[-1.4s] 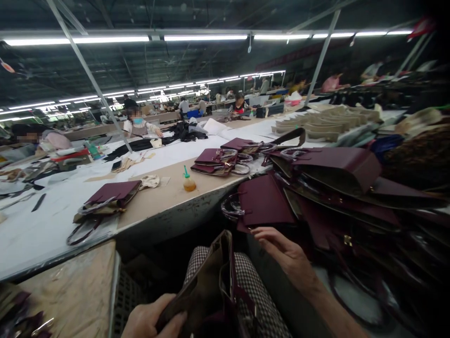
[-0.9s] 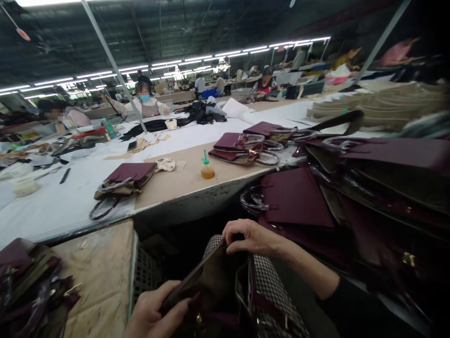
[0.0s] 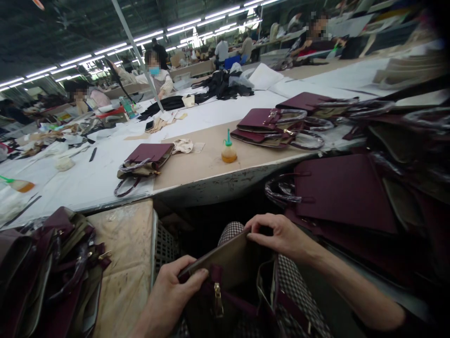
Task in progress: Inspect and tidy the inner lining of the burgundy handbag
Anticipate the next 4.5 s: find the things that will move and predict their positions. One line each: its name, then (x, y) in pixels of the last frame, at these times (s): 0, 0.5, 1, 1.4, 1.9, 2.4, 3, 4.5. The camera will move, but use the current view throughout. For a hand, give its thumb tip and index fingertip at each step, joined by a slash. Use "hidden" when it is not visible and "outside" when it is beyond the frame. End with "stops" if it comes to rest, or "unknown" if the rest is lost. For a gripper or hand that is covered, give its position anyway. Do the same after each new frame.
burgundy handbag: (239, 296) (243, 297) (246, 293) (255, 285) (255, 281) (259, 271) (259, 265) outside
left hand: (208, 269)/(206, 278) (209, 269)/(210, 263) (208, 265)/(209, 267) (234, 255)/(231, 257) (248, 235)/(236, 244) (250, 234)/(238, 239) (249, 231)/(241, 243) (268, 252)/(274, 249)
right hand: (250, 234)/(254, 237) (252, 235)/(255, 239) (254, 236)/(257, 239) (253, 234)/(255, 236) (253, 233)/(255, 236) (262, 239)/(267, 235) (271, 226)/(276, 230) outside/(367, 315)

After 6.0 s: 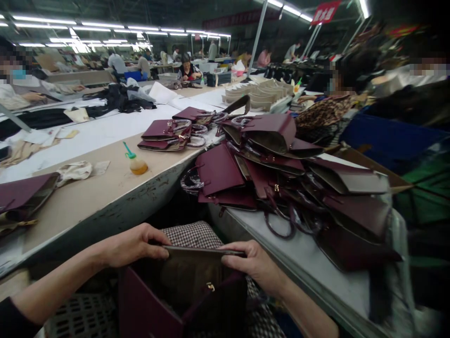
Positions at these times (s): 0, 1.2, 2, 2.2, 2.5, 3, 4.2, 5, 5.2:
burgundy handbag: (183, 299) hidden (170, 298) (173, 299) (176, 300) (180, 310) (192, 292) (193, 295) (193, 297)
left hand: (171, 255)/(173, 260) (157, 264)/(167, 249) (161, 258)/(167, 259) (160, 258)/(165, 257) (162, 261)/(168, 259) (197, 261)/(195, 267) (192, 257)/(194, 250) (218, 257)/(220, 262) (216, 260)/(216, 264)
right hand: (223, 259)/(215, 248) (189, 263)/(203, 263) (206, 264)/(208, 277) (212, 267)/(208, 270) (215, 263)/(217, 276) (221, 272)/(221, 283) (231, 265)/(223, 264) (226, 272)/(217, 255) (228, 267)/(219, 276)

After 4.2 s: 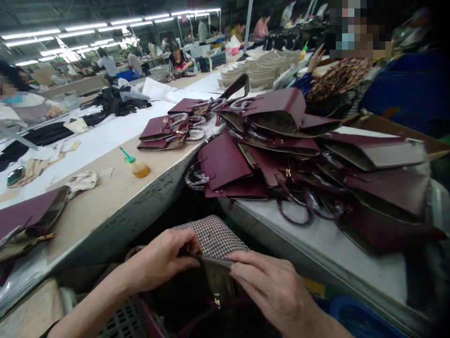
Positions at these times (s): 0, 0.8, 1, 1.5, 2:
burgundy handbag: (200, 305) (202, 309) (202, 312) (201, 318) (186, 303)
left hand: (198, 264)/(200, 257) (225, 266)/(229, 268) (223, 268)/(225, 271) (226, 274)/(225, 272) (185, 259)/(189, 260)
right hand: (242, 272)/(232, 271) (237, 280)/(225, 261) (237, 276)/(229, 284) (231, 274)/(221, 272) (227, 273)/(218, 267)

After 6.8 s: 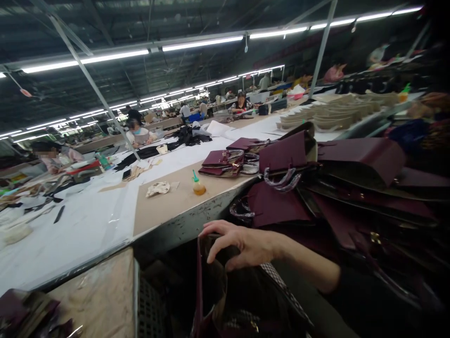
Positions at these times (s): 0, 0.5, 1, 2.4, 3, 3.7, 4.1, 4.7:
burgundy handbag: (236, 296) (196, 275) (218, 293) (236, 288) (220, 266) (218, 261) (202, 269) (197, 275)
right hand: (228, 270)/(212, 262) (189, 244)/(192, 242) (218, 246)/(224, 248) (229, 262)/(230, 262) (229, 263)/(222, 257) (216, 240)/(219, 240) (199, 238)/(200, 238) (192, 239)/(194, 241)

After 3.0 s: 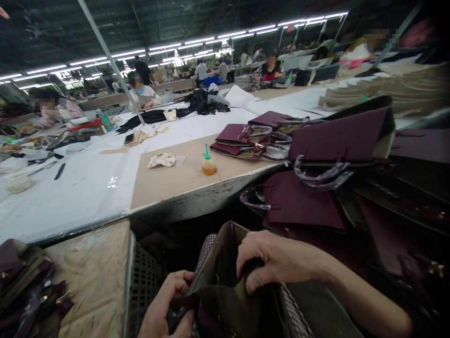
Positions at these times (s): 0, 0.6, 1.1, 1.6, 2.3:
burgundy handbag: (236, 291) (231, 279) (208, 290) (200, 292) (204, 293)
right hand: (250, 293)/(239, 276) (231, 248)/(235, 248) (208, 243)/(209, 242) (197, 237)/(199, 239) (198, 236)/(203, 240)

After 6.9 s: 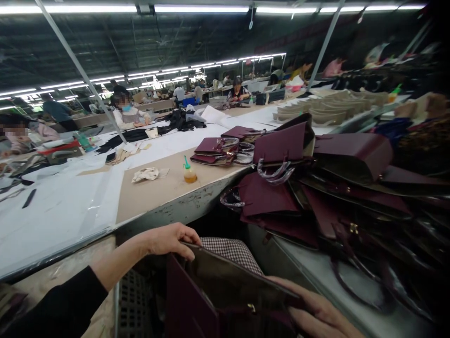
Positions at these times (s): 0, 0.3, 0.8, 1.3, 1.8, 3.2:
burgundy handbag: (225, 299) (224, 290) (233, 292) (232, 294) (226, 295) (215, 299)
left hand: (195, 261)/(203, 251) (200, 253)/(204, 250) (208, 249)/(207, 251) (207, 250)/(207, 252) (205, 251)/(208, 251) (204, 214)/(199, 226)
right hand: (287, 305)/(266, 277) (283, 291)/(263, 270) (302, 289)/(270, 266) (268, 274)/(254, 271) (257, 272)/(263, 293) (216, 237)/(216, 244)

